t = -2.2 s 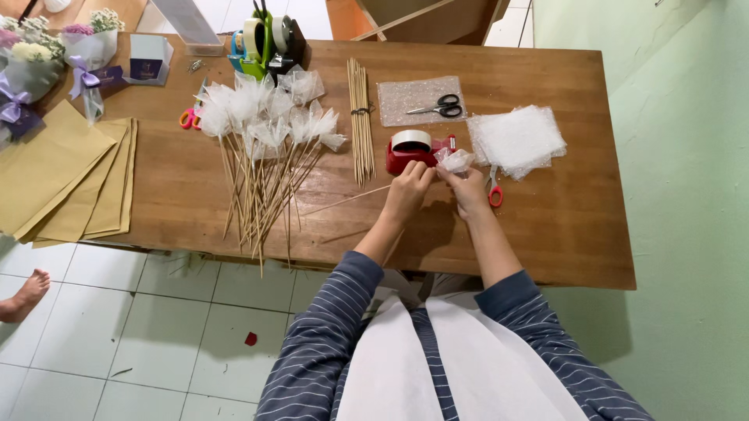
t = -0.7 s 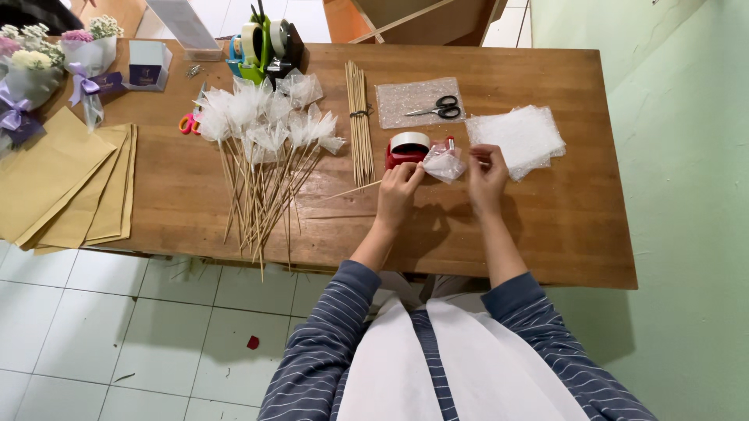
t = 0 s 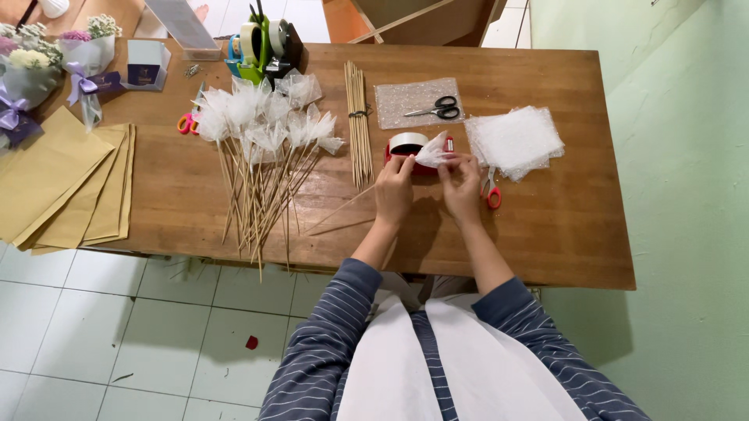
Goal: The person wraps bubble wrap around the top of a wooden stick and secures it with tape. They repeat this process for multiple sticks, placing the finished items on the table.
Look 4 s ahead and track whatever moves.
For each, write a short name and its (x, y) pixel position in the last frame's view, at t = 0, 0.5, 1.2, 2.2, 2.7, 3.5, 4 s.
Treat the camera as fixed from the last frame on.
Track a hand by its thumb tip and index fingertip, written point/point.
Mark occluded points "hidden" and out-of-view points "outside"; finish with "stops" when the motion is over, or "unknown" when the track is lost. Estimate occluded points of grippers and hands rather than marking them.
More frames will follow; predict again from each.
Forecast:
wooden stick with bubble wrap top: (431, 153) (443, 157) (463, 164) (331, 117) (318, 125) stops
wooden stick: hidden hidden hidden hidden hidden (395, 183) (493, 130)
left hand: (408, 164)/(413, 160) (421, 170)/(424, 171) (433, 176)/(434, 182) (330, 154)/(332, 133) (345, 164)/(341, 155) (427, 225)/(422, 228) (431, 214)/(422, 216)
right hand: (438, 165)/(443, 167) (452, 160)/(460, 153) (441, 157)/(435, 159) (451, 173)/(446, 176) (436, 176)/(437, 180) (409, 193)/(408, 188) (479, 167)/(474, 168)

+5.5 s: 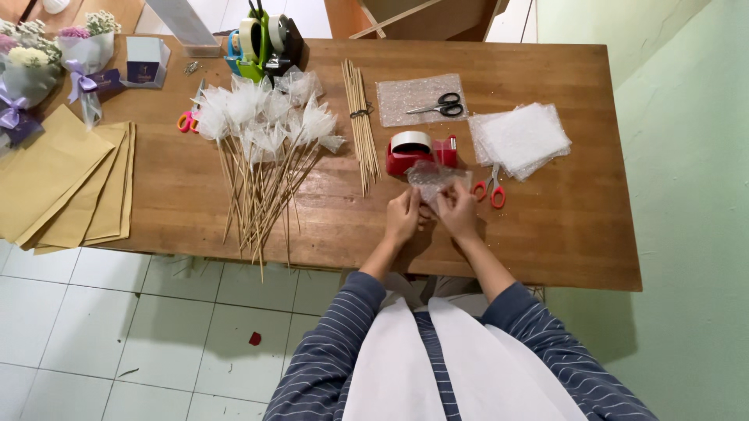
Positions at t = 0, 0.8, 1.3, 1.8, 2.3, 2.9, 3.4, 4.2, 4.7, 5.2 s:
wooden stick: hidden (494, 182) (510, 180) (510, 189) (494, 179) (488, 171) (486, 166) (485, 168) (466, 163) (463, 155)
small bubble wrap sheet: (437, 184) (427, 192) (428, 193) (425, 194) (426, 197) (426, 195) (421, 196) (430, 185) (421, 200) (429, 188)
left hand: (420, 191)/(422, 207) (422, 195)/(413, 181) (419, 194)/(416, 193) (416, 195)/(413, 191) (414, 196)/(414, 194) (420, 196)/(420, 189) (417, 201)/(413, 195) (429, 186)/(427, 185) (411, 200)/(417, 188) (424, 194)/(417, 191)
right hand: (438, 196)/(439, 191) (469, 176)/(461, 181) (488, 186)/(470, 187) (480, 188)/(462, 189) (452, 179)/(439, 190) (448, 176)/(438, 184) (437, 180)/(437, 184) (443, 184)/(439, 186) (440, 175)/(440, 177) (441, 163)/(444, 161)

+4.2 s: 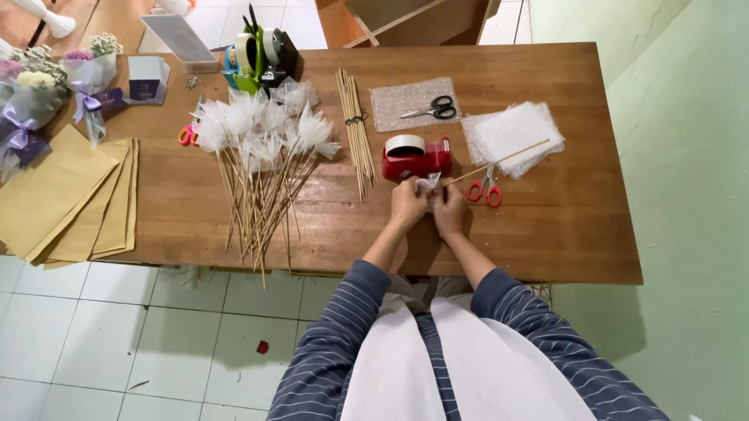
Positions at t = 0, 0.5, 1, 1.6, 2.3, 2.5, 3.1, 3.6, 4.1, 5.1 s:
wooden stick: (481, 168) (462, 164) (458, 156) (440, 166) (402, 180) (401, 183) (381, 219) (379, 221) (381, 219) (374, 208)
small bubble wrap sheet: (427, 187) (418, 202) (426, 190) (434, 178) (433, 161) (427, 158) (433, 166) (435, 165) (436, 161) (443, 162)
left hand: (426, 188)/(424, 187) (409, 203)/(415, 190) (421, 196)/(415, 193) (425, 187)/(421, 184) (418, 165)/(418, 167) (416, 163)/(417, 170) (423, 174)/(418, 174) (421, 175)/(419, 173) (422, 176)/(423, 175) (419, 180)/(419, 182)
right hand: (439, 186)/(436, 188) (436, 177)/(437, 179) (437, 165)/(440, 163) (456, 151)/(487, 127) (468, 162)/(457, 157) (460, 178)/(441, 170) (425, 167)/(435, 162) (418, 168)/(432, 163) (424, 172)/(431, 163) (424, 163)/(431, 161)

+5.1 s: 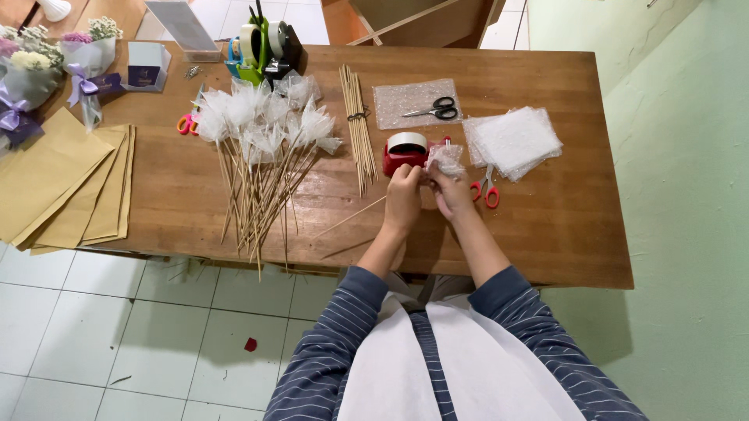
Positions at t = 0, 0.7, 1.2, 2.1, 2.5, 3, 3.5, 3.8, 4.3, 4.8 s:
wooden stick: (374, 203) (360, 207) (372, 199) (368, 198) (381, 199) (399, 207) (394, 216) (389, 214) (379, 210) (381, 207)
small bubble wrap sheet: (445, 160) (425, 158) (438, 189) (436, 186) (443, 149) (447, 150) (457, 157) (458, 158) (444, 152) (459, 165)
left hand: (420, 177)/(421, 179) (408, 172)/(406, 174) (421, 179)/(420, 179) (415, 184)/(418, 180) (432, 164)/(428, 165) (434, 169)/(436, 166) (429, 173)/(436, 169) (437, 174)/(436, 168) (428, 167)/(429, 168) (432, 173)/(432, 177)
right hand: (426, 161)/(433, 160) (476, 155)/(459, 148) (426, 142)/(434, 142) (466, 143)/(484, 141) (481, 162)/(482, 169) (438, 171)/(442, 177) (435, 168)/(441, 170) (440, 172)/(444, 173) (431, 172)/(430, 171) (438, 164)/(445, 160)

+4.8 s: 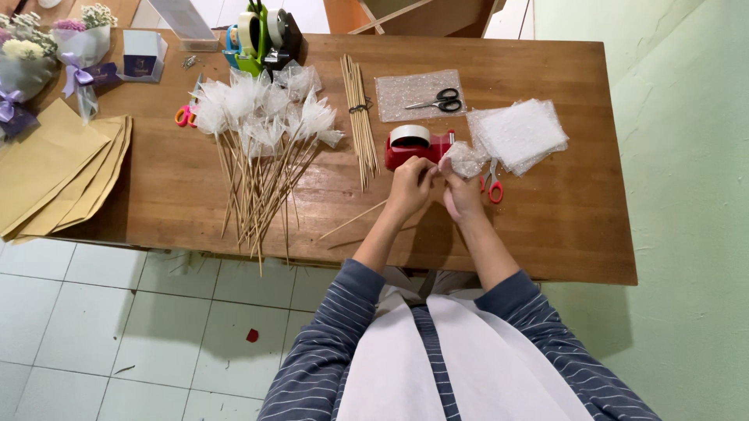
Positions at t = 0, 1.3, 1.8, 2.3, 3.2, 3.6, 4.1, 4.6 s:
wooden stick: (384, 202) (377, 186) (382, 196) (385, 204) (381, 195) (380, 204) (381, 195) (384, 204)
left hand: (435, 168)/(436, 172) (436, 168)/(435, 169) (424, 174)/(428, 168) (428, 162)/(430, 183) (438, 173)/(443, 170) (430, 177)/(437, 177) (445, 200)/(438, 200) (426, 168)/(425, 176)
right hand: (442, 158)/(449, 155) (437, 152)/(452, 147) (435, 163)/(448, 149) (437, 168)/(449, 159) (438, 155)/(448, 156) (432, 160)/(440, 158) (436, 158)/(448, 153) (425, 168)/(435, 157)

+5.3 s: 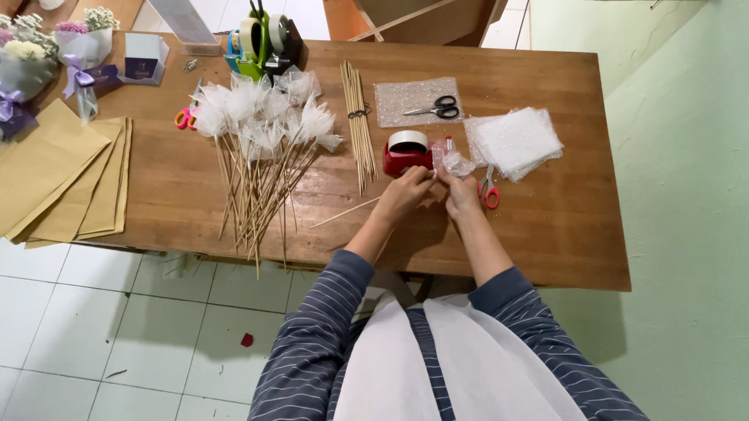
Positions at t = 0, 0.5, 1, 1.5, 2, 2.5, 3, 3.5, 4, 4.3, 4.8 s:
wooden stick: (378, 199) (373, 206) (372, 208) (373, 202) (370, 199) (375, 203) (381, 214) (362, 214) (288, 195) (296, 201) (299, 208)
small bubble wrap sheet: (453, 160) (442, 163) (443, 167) (449, 164) (444, 155) (442, 152) (445, 163) (427, 167) (319, 124) (331, 137) (343, 144)
left hand: (432, 191)/(429, 183) (423, 177)/(418, 168) (425, 204)/(423, 196) (427, 174)/(426, 170) (420, 176)/(426, 173) (417, 175)/(421, 171) (421, 180)/(423, 182) (410, 181)/(405, 189) (324, 157)/(312, 137) (317, 154)/(314, 141) (369, 183)/(361, 182)
right hand: (437, 164)/(444, 164) (420, 170)/(430, 157) (424, 170)/(432, 160) (429, 167)/(438, 161) (423, 163)/(434, 164) (426, 169)/(430, 163) (424, 162)/(425, 155) (446, 155)/(439, 152) (434, 173)/(432, 174) stops

